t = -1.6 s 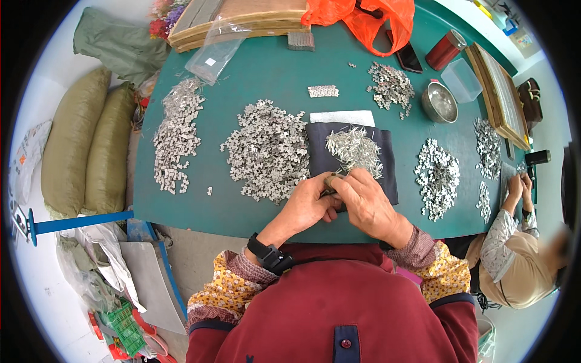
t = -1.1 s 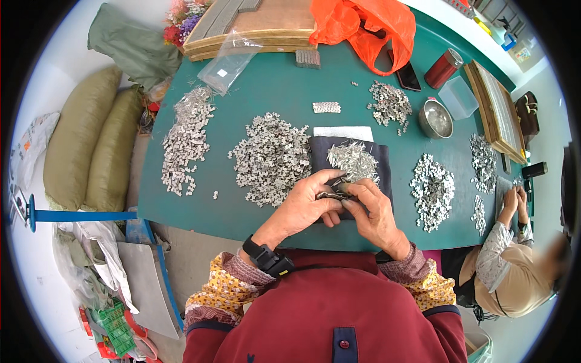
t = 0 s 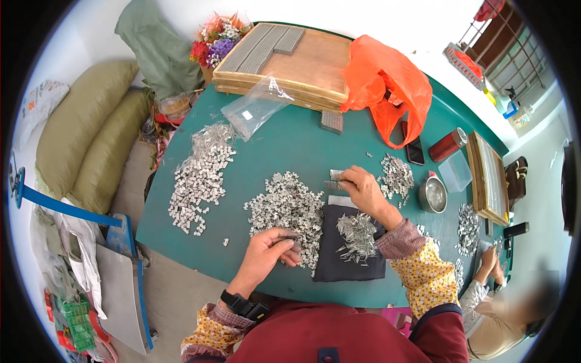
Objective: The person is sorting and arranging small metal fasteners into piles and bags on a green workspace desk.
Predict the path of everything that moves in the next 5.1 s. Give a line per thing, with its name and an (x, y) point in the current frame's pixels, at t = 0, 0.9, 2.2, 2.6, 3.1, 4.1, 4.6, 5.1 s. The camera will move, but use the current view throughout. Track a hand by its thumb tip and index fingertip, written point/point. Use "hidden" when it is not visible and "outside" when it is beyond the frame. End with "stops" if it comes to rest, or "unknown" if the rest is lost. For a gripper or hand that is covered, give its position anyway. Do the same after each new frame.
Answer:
assembled metal link strip: (333, 185) (341, 180) (339, 183) (339, 181) (330, 132) hidden hidden hidden
silver metal link strip: (337, 174) (339, 175) (340, 180) (340, 178) (331, 130) hidden hidden hidden
left hand: (289, 241)/(297, 236) (277, 257)/(283, 252) (279, 257)/(286, 251) (279, 258)/(286, 252) (281, 267)/(290, 261) stops
right hand: (342, 184)/(342, 182) (345, 182)/(349, 170) (342, 189)/(343, 176) (341, 184)/(342, 177) (334, 139)/(333, 127) (338, 139)/(321, 128) (343, 154)/(335, 145) (344, 155)/(340, 147)

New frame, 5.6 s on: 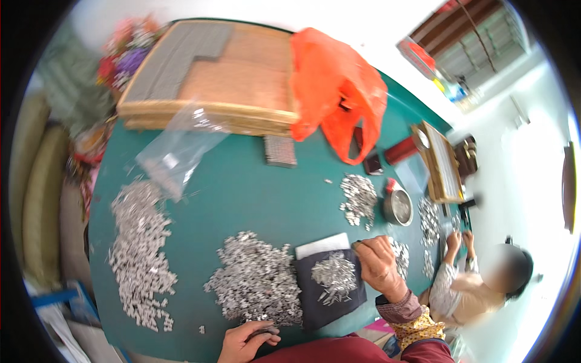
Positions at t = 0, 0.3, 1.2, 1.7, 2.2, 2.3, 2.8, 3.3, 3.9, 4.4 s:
left hand: (265, 333)/(270, 322) (260, 332)/(264, 324) (245, 325)/(246, 313) (287, 335)/(295, 318) outside/(337, 350) outside/(343, 352) (305, 330)/(307, 316) (194, 296)/(194, 294) (194, 319)/(190, 313) (171, 318)/(167, 312)
right hand: (364, 255)/(356, 246) (365, 276)/(361, 264) (364, 307)/(365, 297) (370, 293)/(371, 290) (371, 292)/(372, 288) (370, 292)/(372, 288) (371, 292)/(371, 288) (369, 294)/(369, 290) (362, 295)/(361, 292) (340, 302)/(336, 301)

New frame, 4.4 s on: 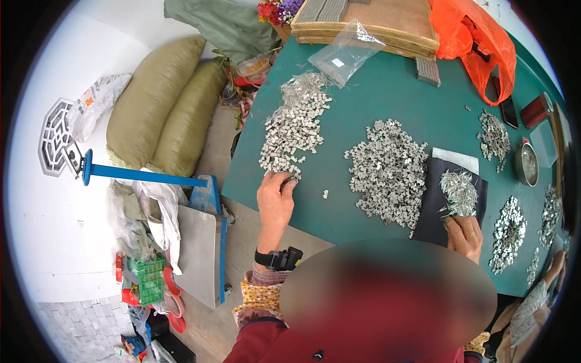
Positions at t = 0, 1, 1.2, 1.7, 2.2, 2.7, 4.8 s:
short metal link assembly: hidden hidden hidden (333, 196) (346, 202) (358, 210) (367, 211)
left hand: (295, 184)/(294, 177) (321, 199)/(321, 191) (323, 201)/(322, 194) (335, 199)/(338, 195) (350, 206)/(352, 197) (362, 214)/(363, 208) (376, 216)/(377, 210)
right hand: (452, 229)/(450, 220) (415, 229)/(406, 218) (404, 229)/(394, 217) (404, 229)/(396, 221) (401, 229)/(398, 224) stops

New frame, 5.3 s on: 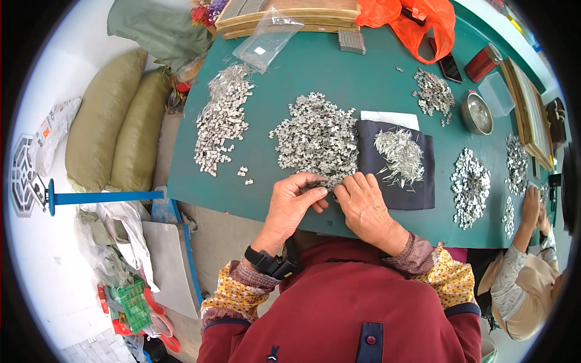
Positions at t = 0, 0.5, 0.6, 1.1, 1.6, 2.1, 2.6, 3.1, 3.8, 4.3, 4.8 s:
short metal link assembly: (315, 184) (307, 186) (306, 186) (334, 177) (341, 180) (303, 172) (309, 183) (347, 178) (348, 179) (342, 175) (348, 179)
left hand: (325, 189)/(326, 181) (315, 189)/(317, 184) (315, 189)/(316, 184) (336, 181)/(338, 175) (343, 185)/(346, 181) (307, 173)/(311, 168) (310, 185)/(314, 179) (351, 183)/(352, 177) (349, 183)/(352, 180) (347, 179)/(349, 176) (353, 182)/(354, 180)
right hand: (345, 201)/(343, 196) (352, 199)/(347, 196) (352, 199)/(348, 195) (346, 179)/(350, 173) (353, 183)/(357, 180) (364, 190)/(366, 188) (346, 192)/(348, 187) (365, 180)/(369, 178) (360, 185)/(363, 181) (364, 187)/(364, 182) (363, 183)/(365, 174)

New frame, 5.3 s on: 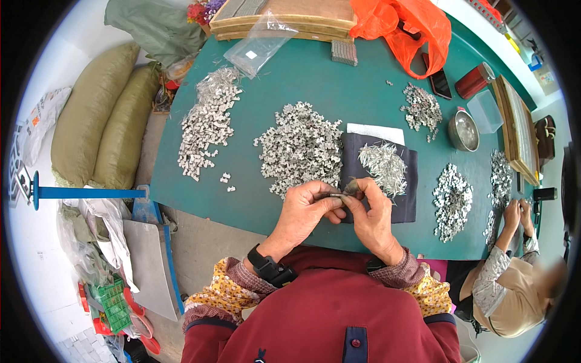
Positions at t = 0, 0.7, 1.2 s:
short metal link assembly: (334, 195) (270, 186) (297, 191)
left hand: (337, 199)/(341, 196) (272, 188)/(276, 181) (301, 194)/(305, 190)
right hand: (348, 197)/(350, 189) (323, 207)/(318, 200) (326, 187)/(327, 183)

